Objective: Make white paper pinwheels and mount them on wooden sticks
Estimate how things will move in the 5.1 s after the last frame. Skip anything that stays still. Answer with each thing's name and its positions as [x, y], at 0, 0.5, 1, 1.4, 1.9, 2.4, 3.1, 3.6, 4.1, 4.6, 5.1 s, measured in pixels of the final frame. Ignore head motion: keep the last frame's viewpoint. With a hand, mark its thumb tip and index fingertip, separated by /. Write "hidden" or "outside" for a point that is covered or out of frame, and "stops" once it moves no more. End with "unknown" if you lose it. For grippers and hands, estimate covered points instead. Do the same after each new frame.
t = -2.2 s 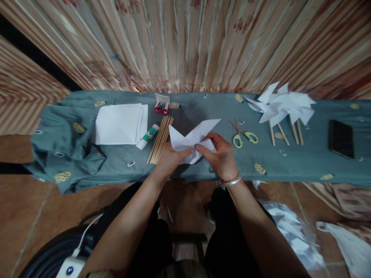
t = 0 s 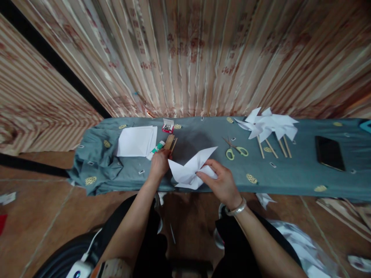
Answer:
white paper pinwheel: [192, 170] [209, 162] [213, 168] [214, 170] [218, 168] [216, 171] [217, 164] [209, 158] [208, 158] stops
wooden stick: [173, 147] [193, 151] [194, 164] [195, 166] [197, 166] [198, 166] hidden hidden hidden hidden [192, 165]
left hand: [170, 157]/[172, 157] [189, 158]/[193, 156] [187, 167]/[195, 165] [186, 169]/[196, 164] [188, 170]/[200, 167] [192, 169]/[201, 166] [188, 171]/[199, 172] [191, 169]/[197, 170] [189, 169]/[196, 169] [190, 169]/[196, 169] [190, 168]/[194, 166]
right hand: [197, 173]/[199, 167] [216, 166]/[218, 160] [223, 174]/[222, 160] [230, 175]/[221, 159] [229, 171]/[223, 157] [229, 171]/[224, 160] [226, 164]/[227, 158] [213, 159]/[215, 153] [209, 159]/[213, 150] stops

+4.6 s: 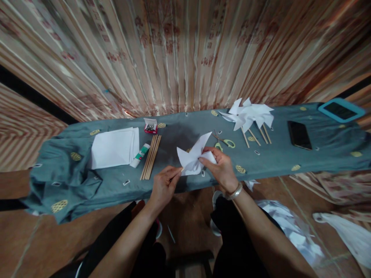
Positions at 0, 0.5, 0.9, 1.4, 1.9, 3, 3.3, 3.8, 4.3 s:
white paper pinwheel: [197, 158] [196, 156] [200, 151] [198, 148] [191, 137] [185, 126] [186, 126] [185, 125] [187, 127]
wooden stick: hidden [182, 167] [183, 163] [183, 161] [178, 155] [179, 152] [180, 152] [178, 157] [179, 159]
left hand: [180, 172]/[187, 171] [180, 171]/[184, 167] [175, 170]/[179, 169] [175, 170]/[178, 169] [175, 166]/[175, 164] [181, 165]/[180, 158] stops
right hand: [199, 158]/[201, 151] [198, 156]/[200, 150] [202, 153]/[204, 146] [203, 149]/[205, 143] [231, 132]/[225, 133] [190, 148]/[193, 142] [191, 148]/[193, 142] [186, 153]/[186, 147] [215, 137]/[219, 130]

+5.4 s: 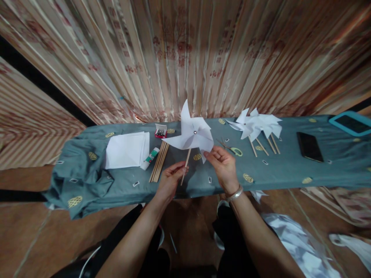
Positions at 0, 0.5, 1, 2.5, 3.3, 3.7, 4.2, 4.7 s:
right hand: [204, 153]/[206, 147] [194, 157]/[195, 155] [197, 154]/[198, 162] [215, 145]/[220, 140] [204, 151]/[208, 146] [198, 155]/[201, 150] [192, 156]/[195, 153] [203, 152]/[201, 154]

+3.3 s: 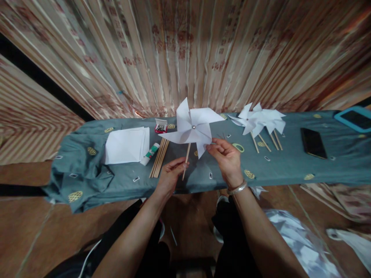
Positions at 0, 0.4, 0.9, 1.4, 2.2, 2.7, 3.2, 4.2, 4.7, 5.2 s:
right hand: [205, 146]/[209, 141] [199, 150]/[202, 145] [192, 152]/[196, 148] [204, 147]/[202, 149] [217, 142]/[218, 138] [213, 144]/[211, 147] [205, 146]/[204, 151] [194, 151]/[194, 159] [197, 150]/[195, 156] [215, 142]/[218, 136]

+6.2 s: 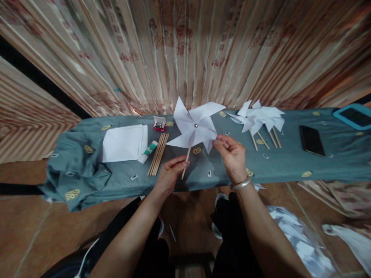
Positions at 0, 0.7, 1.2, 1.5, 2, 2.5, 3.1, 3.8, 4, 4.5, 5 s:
white paper pinwheel: [196, 125] [195, 125] [196, 126] [196, 126] [197, 126] [201, 126] [205, 123] [201, 118] [199, 118] [215, 96] [251, 112]
wooden stick: [188, 153] [188, 151] [189, 152] [189, 152] [188, 160] [192, 157] [195, 158] [196, 153] [196, 153] [213, 131] [254, 138]
left hand: [190, 163]/[187, 158] [190, 162]/[187, 157] [191, 162]/[187, 157] [191, 162]/[188, 158] [193, 163]/[189, 158] [195, 163]/[193, 157] [199, 161]/[197, 155] [200, 158]/[197, 152] [200, 158]/[198, 152] [199, 158]/[196, 150] [197, 159]/[194, 151]
right hand: [212, 142]/[215, 138] [207, 145]/[209, 142] [201, 147]/[203, 144] [199, 148]/[200, 145] [194, 150]/[196, 147] [193, 150]/[195, 155] [193, 154]/[194, 155] [198, 151]/[196, 149] [195, 151]/[195, 150] [211, 128]/[210, 130] [251, 129]/[252, 131]

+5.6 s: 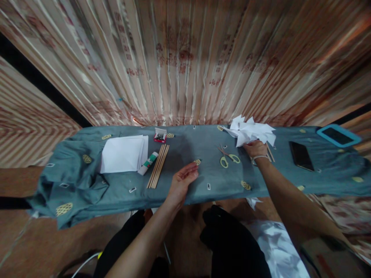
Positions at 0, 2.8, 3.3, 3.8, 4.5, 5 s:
square white paper sheet: [122, 154] [117, 157] [117, 157] [116, 151] [184, 146] [198, 174]
right hand: [244, 145]/[246, 148] [123, 165]/[127, 166] [125, 164]/[129, 164] [128, 151]/[135, 155] [202, 159]/[199, 156] [212, 188]/[208, 179]

